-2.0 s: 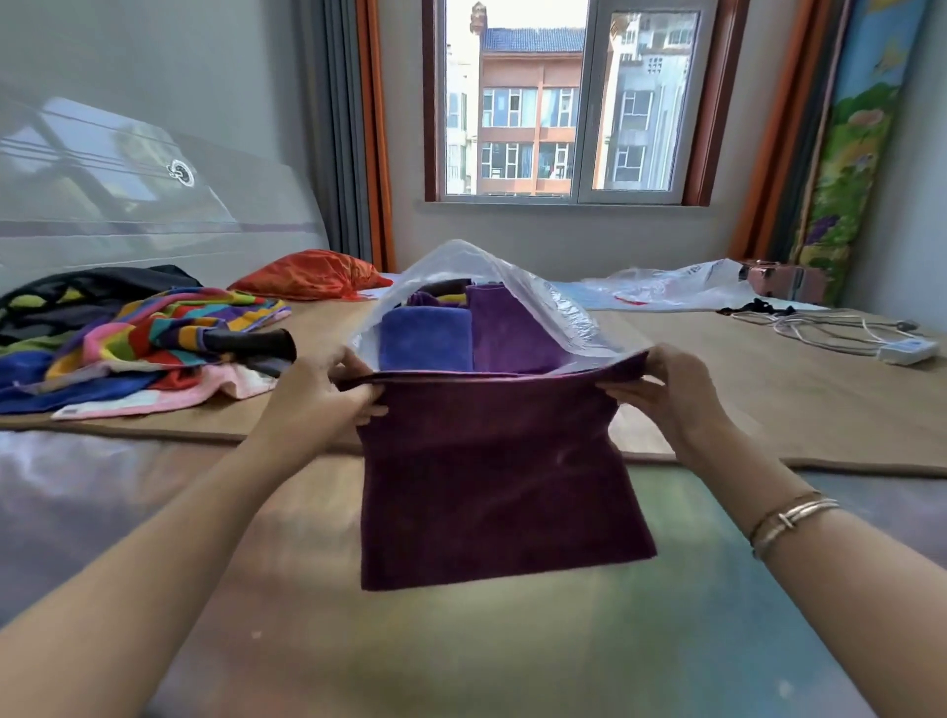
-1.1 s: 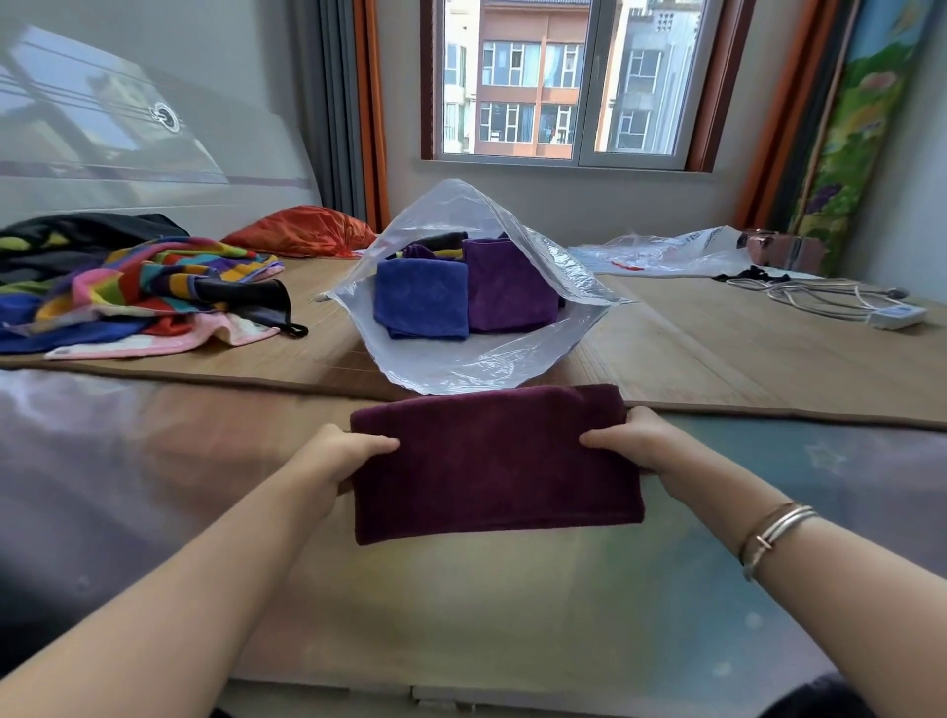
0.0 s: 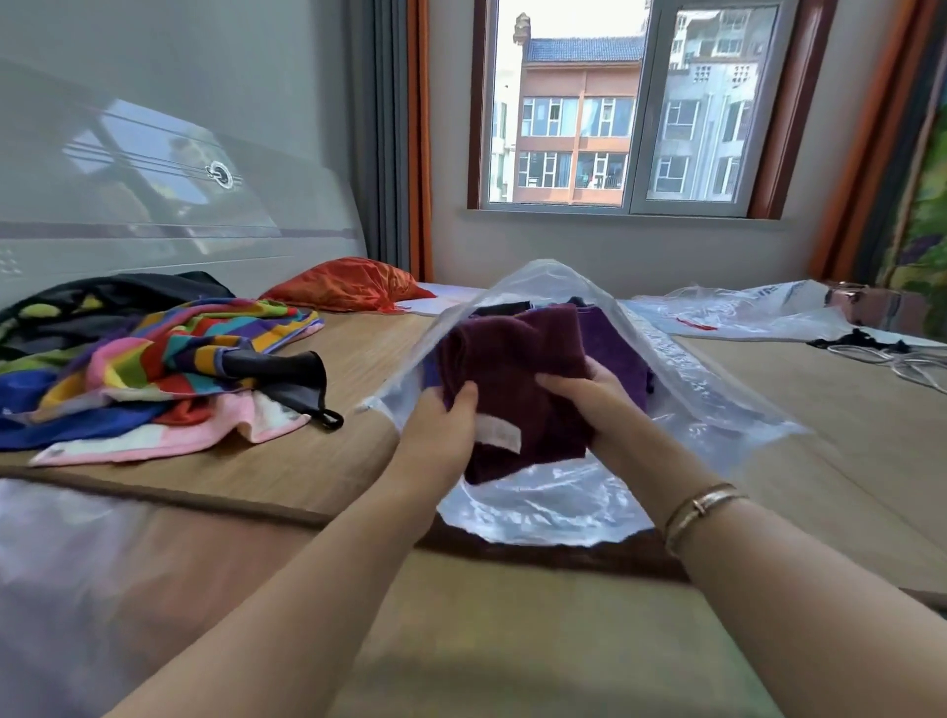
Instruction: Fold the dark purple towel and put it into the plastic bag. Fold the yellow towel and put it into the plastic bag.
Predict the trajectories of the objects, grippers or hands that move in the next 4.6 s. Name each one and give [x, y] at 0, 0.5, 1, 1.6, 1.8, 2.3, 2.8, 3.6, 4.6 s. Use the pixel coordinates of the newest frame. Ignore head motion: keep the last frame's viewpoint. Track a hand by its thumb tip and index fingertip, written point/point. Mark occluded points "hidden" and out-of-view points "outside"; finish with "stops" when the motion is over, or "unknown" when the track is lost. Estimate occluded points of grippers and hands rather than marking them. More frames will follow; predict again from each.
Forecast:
dark purple towel: [515, 391] [474, 373] [477, 374] [475, 360] [479, 374] stops
yellow and gray towel: [284, 379] [284, 379] [284, 379] [284, 379] [284, 379] [284, 379] [279, 376] [403, 473] outside
left hand: [480, 373]/[476, 386] [437, 405]/[434, 423] [382, 420]/[345, 432] [379, 402]/[350, 404] [354, 432]/[323, 427] [114, 515]/[86, 509] [183, 505]/[186, 465] [369, 500]/[359, 507] [675, 608]/[680, 690]
right hand: [532, 381]/[536, 362] [485, 407]/[492, 368] [450, 410]/[450, 363] [444, 410]/[445, 369] [445, 411]/[439, 392] [239, 457]/[236, 447] [312, 403]/[312, 413] [529, 395]/[467, 373] [694, 543]/[717, 556]

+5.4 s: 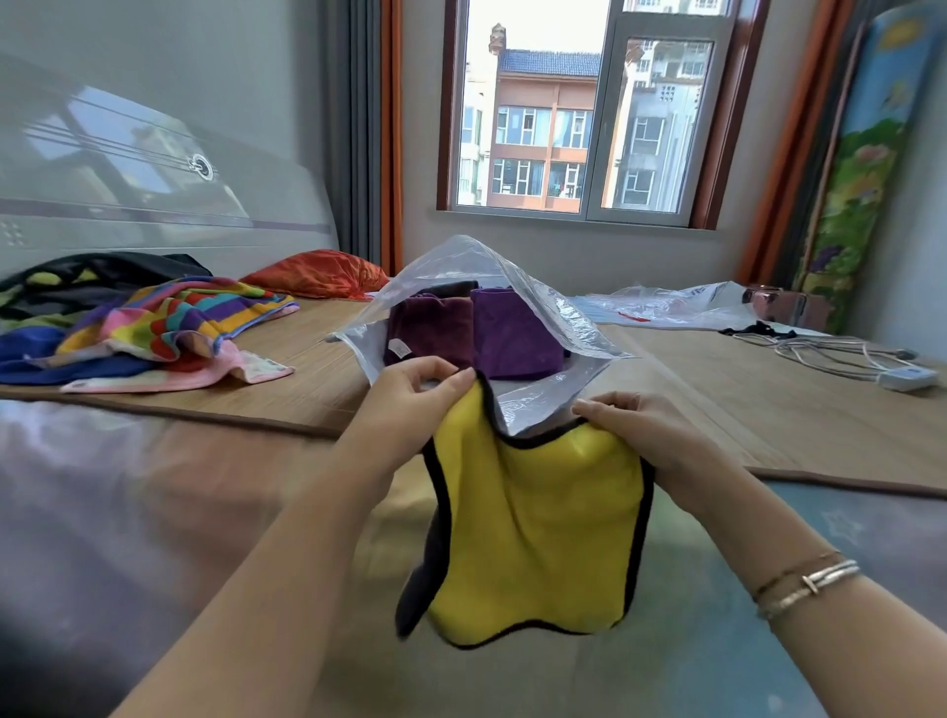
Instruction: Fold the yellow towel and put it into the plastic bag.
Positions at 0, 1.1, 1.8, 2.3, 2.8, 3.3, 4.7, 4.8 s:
yellow and gray towel: [533, 526] [473, 546] [511, 545] [505, 505] [476, 506] [484, 488] [483, 344] [505, 337]
left hand: [476, 368]/[472, 389] [491, 403]/[497, 401] [522, 450]/[519, 377] [486, 394]/[496, 368] [411, 349]/[433, 349] [445, 416]/[463, 390] [443, 330]/[423, 314] [457, 349]/[429, 322]
right hand: [565, 404]/[571, 418] [489, 421]/[501, 424] [511, 392]/[557, 420] [566, 403]/[559, 382] [516, 447]/[495, 440] [542, 415]/[532, 416] [506, 320]/[503, 322] [526, 314]/[519, 324]

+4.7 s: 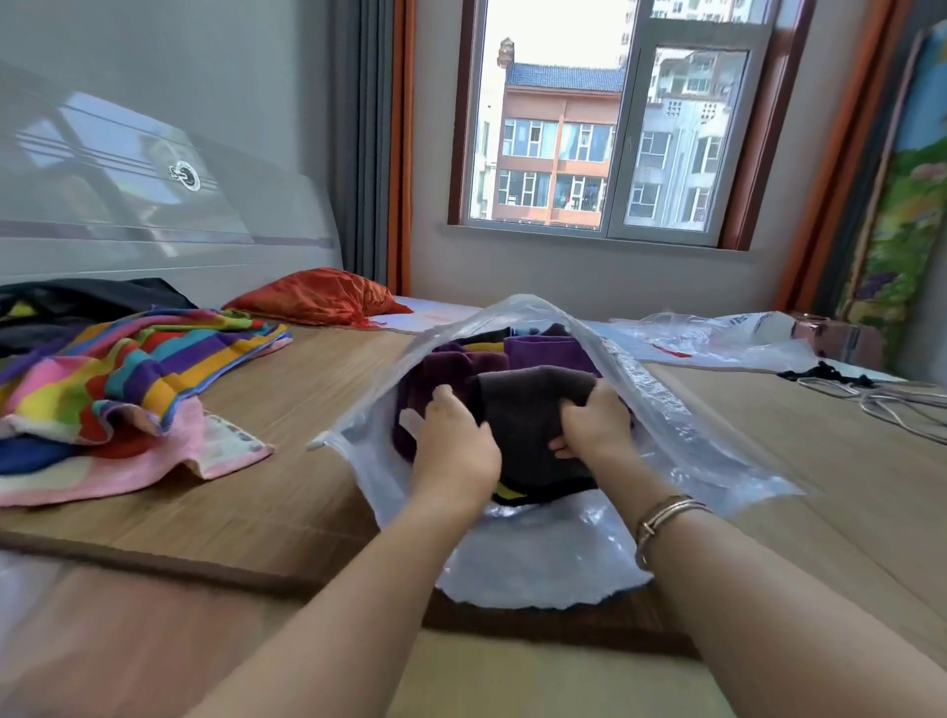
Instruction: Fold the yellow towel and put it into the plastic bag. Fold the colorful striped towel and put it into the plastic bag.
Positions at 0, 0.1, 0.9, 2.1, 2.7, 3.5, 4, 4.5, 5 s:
yellow and gray towel: [533, 429] [555, 409] [565, 402] [574, 410] stops
colorful striped towel: [126, 370] [126, 370] [126, 370] [126, 370] [124, 378] [312, 584] [354, 645] [326, 631] [336, 647]
left hand: [482, 416]/[452, 389] [498, 436]/[458, 394] [503, 499]/[488, 461] [57, 578]/[93, 542] [51, 564]/[51, 520] outside outside/[457, 690] [218, 639]/[232, 649] [315, 653]/[296, 684]
right hand: [566, 397]/[560, 397] [588, 383]/[578, 396] [526, 455]/[544, 393] [180, 486]/[177, 482] [111, 445]/[136, 466] [551, 647]/[532, 612] [524, 620]/[528, 617] [418, 653]/[484, 688] [488, 696]/[452, 697]

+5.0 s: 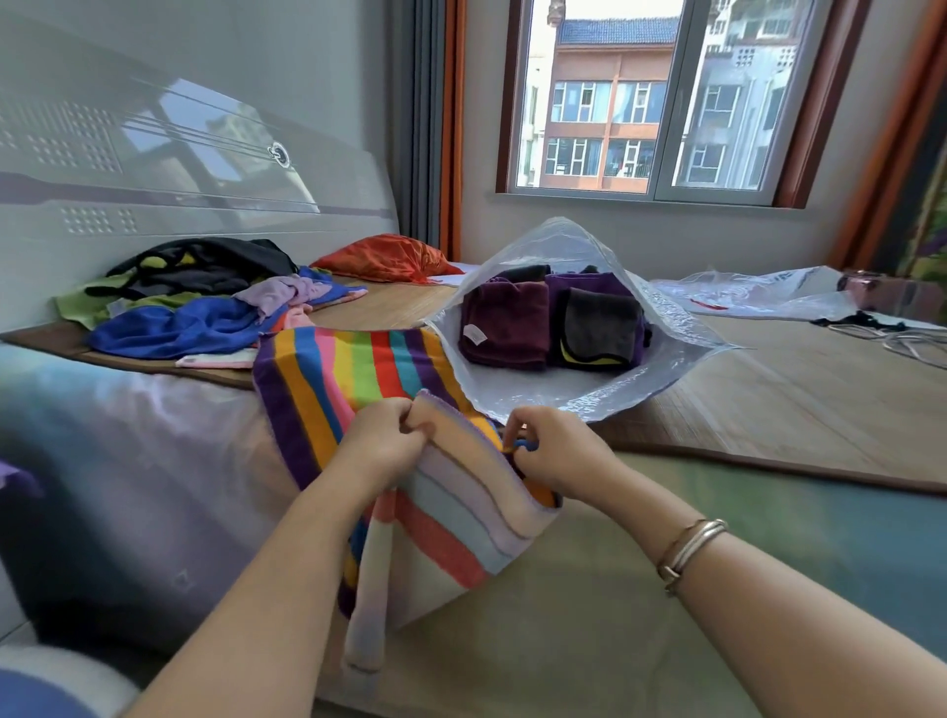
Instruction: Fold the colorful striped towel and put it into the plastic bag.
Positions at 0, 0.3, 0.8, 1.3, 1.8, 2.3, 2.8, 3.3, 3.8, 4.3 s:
colorful striped towel: [422, 481] [489, 500] [509, 522] [532, 522] [541, 533] [548, 535] [658, 592] [610, 577] [601, 591] [617, 597]
left hand: [428, 421]/[419, 434] [490, 429]/[473, 439] [511, 453]/[507, 463] [553, 434]/[540, 441] [554, 458]/[534, 478] [567, 437]/[548, 438] [618, 481]/[588, 470] [620, 466]/[585, 461] [601, 442]/[547, 441] [611, 450]/[564, 456]
right hand: [528, 448]/[506, 447] [640, 455]/[657, 462] [576, 425]/[612, 417] [598, 450]/[626, 444] [608, 444]/[614, 468] [600, 443]/[583, 451] [652, 438]/[680, 436] [596, 425]/[587, 434] [588, 424]/[586, 451] [596, 413]/[602, 445]

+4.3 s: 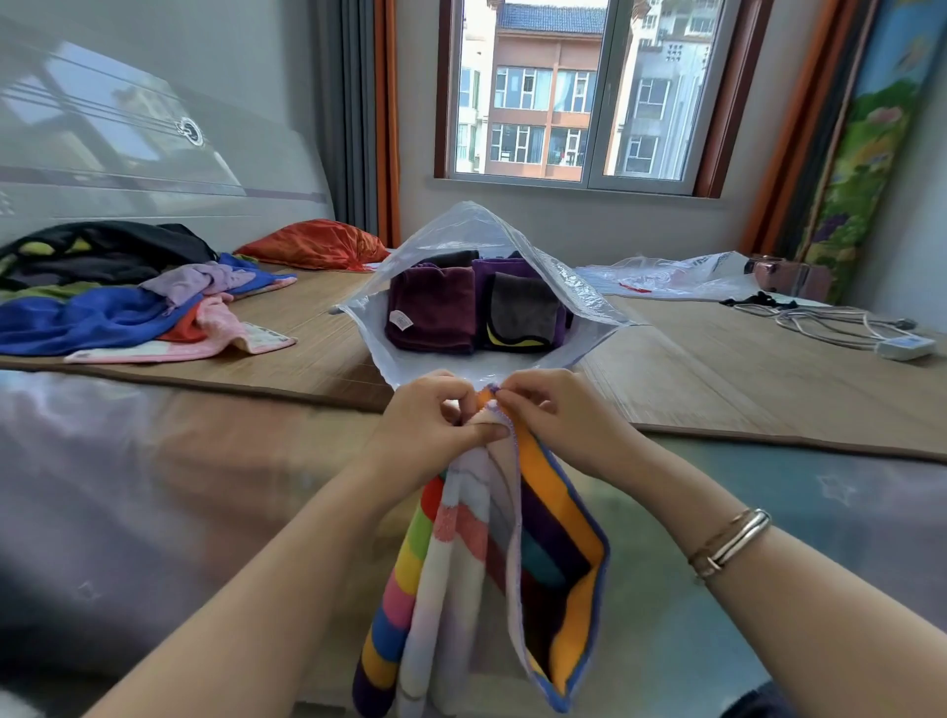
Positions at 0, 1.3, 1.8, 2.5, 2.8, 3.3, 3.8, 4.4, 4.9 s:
colorful striped towel: [481, 551] [544, 505] [544, 490] [518, 507] [520, 505] [527, 510] [544, 522] [565, 537] [556, 533]
left hand: [510, 423]/[466, 431] [436, 444]/[404, 455] [420, 367]/[370, 383] [390, 403]/[384, 380] [490, 444]/[497, 417] [618, 467]/[604, 407] [617, 472]/[602, 404] [634, 489]/[599, 406] [621, 480]/[596, 404]
right hand: [497, 389]/[500, 419] [675, 341]/[660, 357] [710, 324]/[694, 343] [630, 369]/[628, 379] [638, 404]/[671, 398] [656, 612]/[636, 597] [714, 502]/[674, 457] [754, 618]/[760, 584] [803, 653]/[737, 610]

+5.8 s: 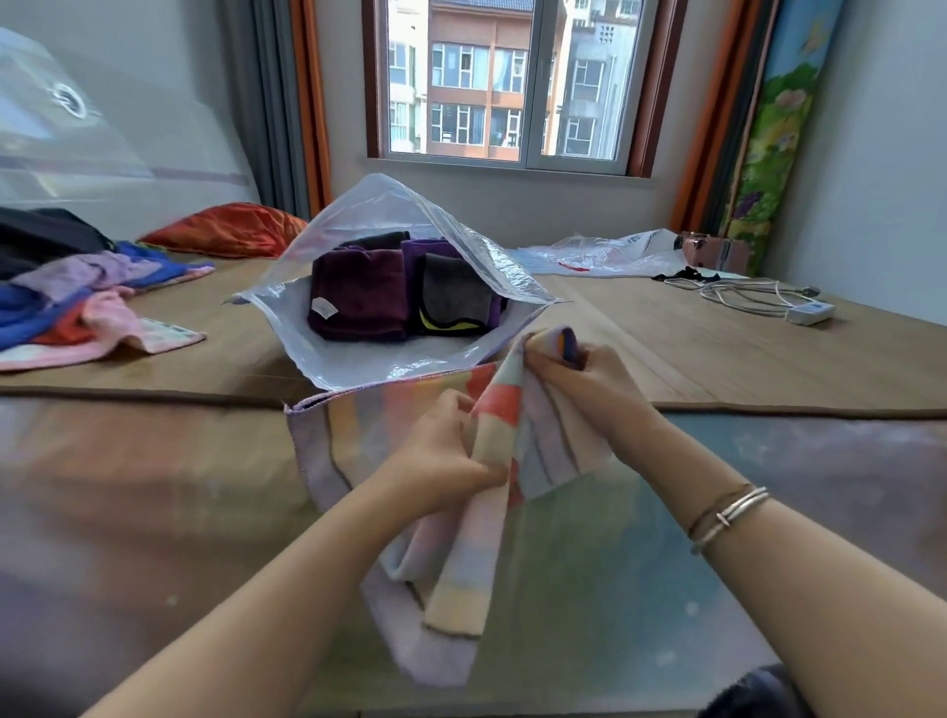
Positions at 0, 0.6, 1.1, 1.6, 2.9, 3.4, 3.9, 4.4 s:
colorful striped towel: [451, 489] [441, 448] [444, 438] [449, 434] [408, 276] [438, 294] [448, 288] [410, 284]
left hand: [521, 470]/[488, 421] [379, 391]/[337, 418] [327, 391]/[296, 404] [332, 390]/[320, 399] [370, 286]/[353, 268] [414, 363]/[394, 345] [406, 366]/[392, 350] [285, 357]/[306, 350]
right hand: [524, 351]/[537, 373] [546, 358]/[568, 397] [548, 353]/[588, 360] [553, 354]/[571, 376] [441, 259]/[438, 256] [391, 334]/[407, 275] [407, 333]/[425, 270] [325, 315]/[331, 302]

